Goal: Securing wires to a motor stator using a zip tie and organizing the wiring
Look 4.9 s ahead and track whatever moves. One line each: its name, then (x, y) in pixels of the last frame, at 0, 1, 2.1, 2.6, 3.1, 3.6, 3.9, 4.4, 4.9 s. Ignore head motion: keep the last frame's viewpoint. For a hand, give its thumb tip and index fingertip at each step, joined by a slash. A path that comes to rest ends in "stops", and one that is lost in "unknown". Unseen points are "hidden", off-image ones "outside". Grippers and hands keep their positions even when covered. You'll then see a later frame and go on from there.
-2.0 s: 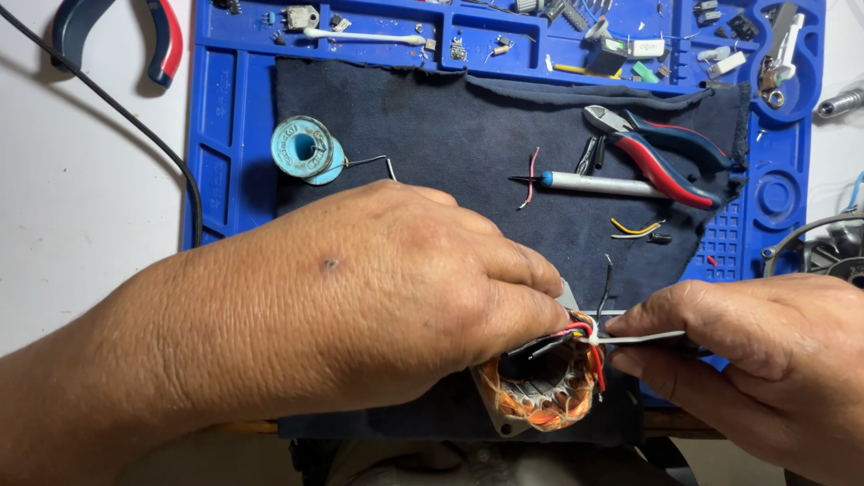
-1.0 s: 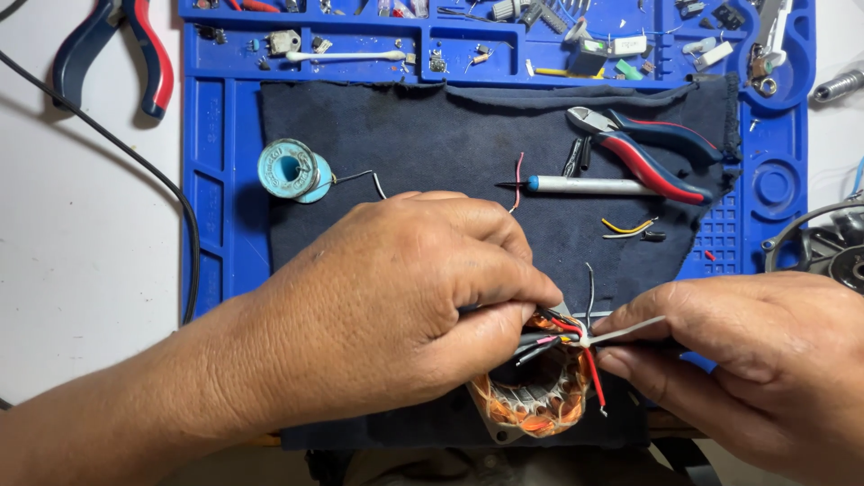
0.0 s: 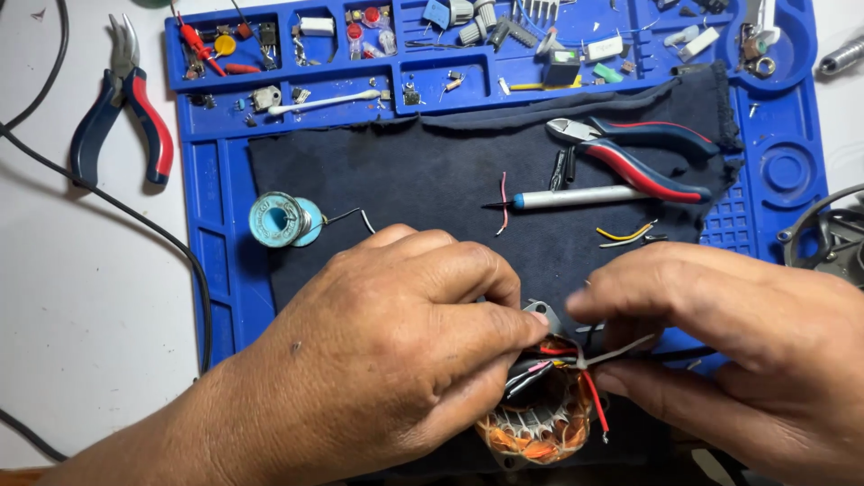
motor stator with copper windings and wires: (537, 405) (545, 422) (565, 429) (563, 419) (559, 422) (550, 426) (551, 426) (562, 413) (551, 414)
white zip tie: (594, 359) (588, 350) (606, 345) (590, 346) (586, 354) hidden hidden hidden hidden
left hand: (515, 347)/(542, 330) (565, 370)/(521, 352) (581, 369)/(584, 363) (582, 361)/(567, 351) (575, 363)/(556, 351) (554, 324)/(515, 365) (548, 319)/(521, 362) (553, 325)/(552, 350) (559, 307)/(552, 332)
right hand: (601, 385)/(572, 308) (634, 370)/(613, 290) (609, 384)/(627, 367) (618, 406)/(601, 326) (607, 368)/(596, 350) (627, 363)/(624, 327) (618, 387)/(623, 383) (602, 311)/(635, 327) (608, 292)/(650, 306)

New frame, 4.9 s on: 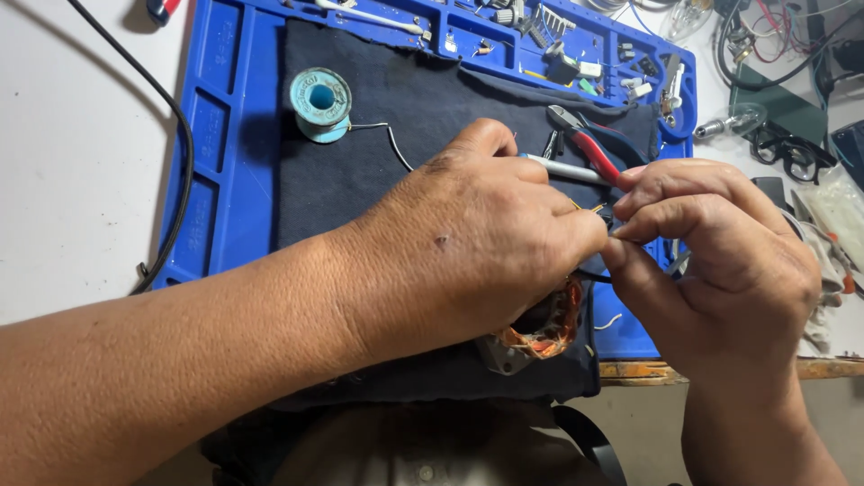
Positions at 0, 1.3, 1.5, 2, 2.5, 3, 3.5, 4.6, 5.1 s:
motor stator with copper windings and wires: (537, 332) (562, 339) (574, 327) (569, 323) (562, 324) (563, 327) (547, 340) (521, 352) (541, 345)
white zip tie: hidden (575, 266) (570, 266) (589, 263) (544, 277) (536, 285) (531, 287) (512, 295) (520, 303)
left hand: (554, 243)/(551, 259) (576, 280)/(550, 275) (583, 272)/(561, 274) (585, 276)/(574, 273) (576, 278)/(561, 270) (562, 291)/(576, 257) (552, 304)/(535, 278) (514, 312)/(514, 291) (526, 310)/(537, 285)
right hand: (602, 228)/(630, 240) (595, 264)/(573, 258) (583, 283)/(574, 276) (615, 263)/(591, 261) (527, 260)/(532, 285) (518, 268)/(522, 292) (521, 261)/(534, 280) (520, 264)/(534, 292) (523, 274)/(543, 292)

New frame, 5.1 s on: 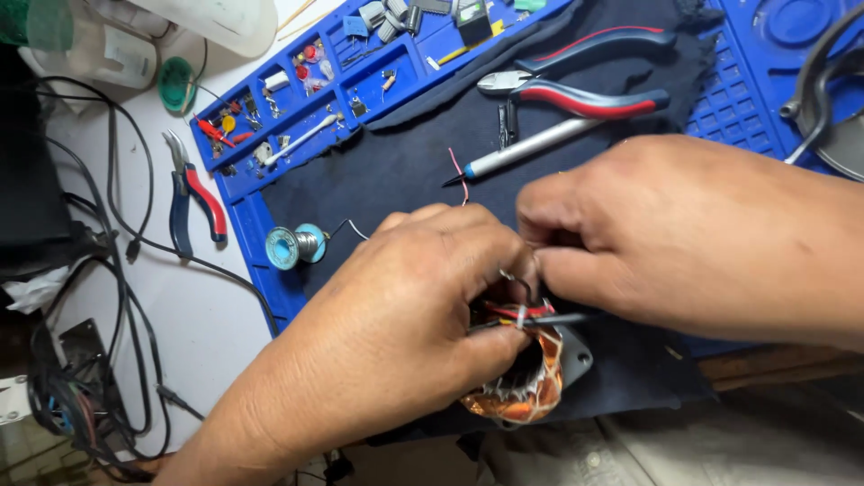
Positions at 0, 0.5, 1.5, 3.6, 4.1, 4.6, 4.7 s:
motor stator with copper windings and wires: (529, 373) (540, 372) (543, 371) (551, 342) (548, 338) (525, 360) (524, 368)
white zip tie: (521, 316) (523, 318) (532, 326) (559, 296) (557, 293) (540, 307) (538, 311)
red and blue diagonal cutters: (556, 81) (556, 81) (556, 81) hidden hidden (585, 159) (568, 173)
left hand: (509, 333)/(510, 303) (534, 354)/(530, 298) (524, 348)/(520, 309) (548, 325)/(540, 294) (549, 318)/(540, 290) (533, 328)/(522, 301) (525, 340)/(520, 302)
right hand: (541, 266)/(583, 273) (552, 293)/(528, 299) (547, 291)/(573, 286) unknown

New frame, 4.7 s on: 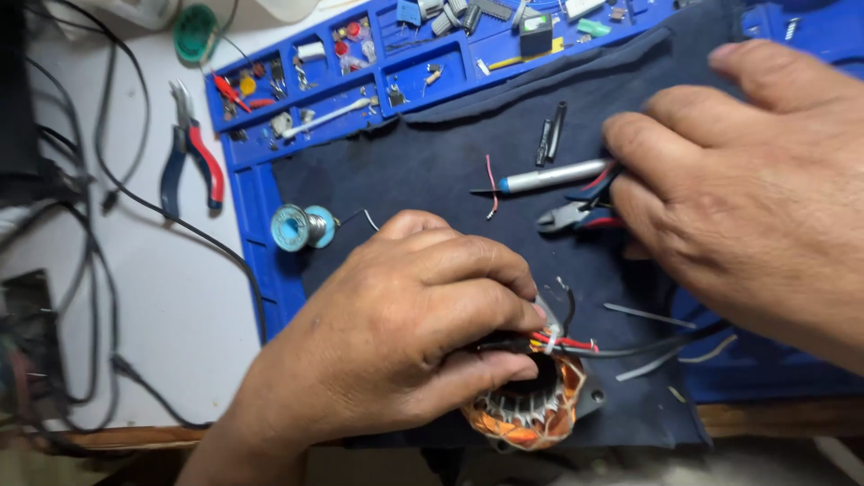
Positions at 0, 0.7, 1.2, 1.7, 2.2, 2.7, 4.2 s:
motor stator with copper windings and wires: (532, 394) (531, 381) (475, 394) (516, 395) (513, 394) (494, 392) (522, 382)
white zip tie: (552, 339) (562, 324) (505, 359) hidden hidden hidden hidden
left hand: (535, 366)/(536, 328) (515, 335)/(487, 334) (426, 325)/(414, 318) (472, 309)/(469, 310) (468, 315)/(461, 311) (456, 352)/(456, 332) (461, 329)/(458, 325)
right hand: (613, 214)/(651, 190) (563, 340)/(579, 334) (590, 353)/(560, 262) (533, 317)/(585, 314) (517, 308)/(554, 302) (530, 332)/(520, 294) (577, 337)/(549, 303)

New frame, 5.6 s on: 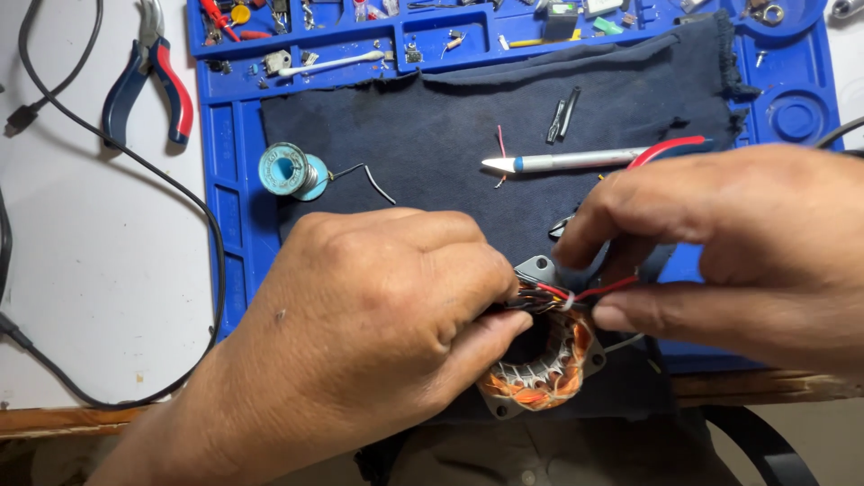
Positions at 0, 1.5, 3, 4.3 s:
left hand: (526, 314)/(480, 312) (533, 310)/(522, 283) (522, 266)/(493, 284) (502, 258)/(504, 339)
right hand: (587, 318)/(559, 296) (589, 306)/(558, 269) (576, 287)/(564, 246) (579, 274)/(580, 266)

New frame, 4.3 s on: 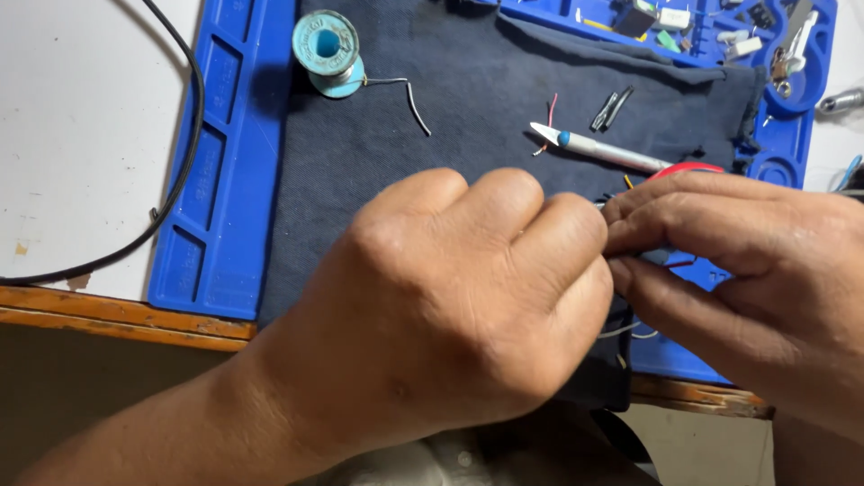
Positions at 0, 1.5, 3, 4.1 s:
left hand: (566, 217)/(533, 303) (571, 266)/(535, 303) (570, 225)/(527, 269) (573, 241)/(550, 263)
right hand: (598, 261)/(599, 254) (604, 270)/(605, 275) (582, 259)/(592, 256) (581, 254)/(600, 240)

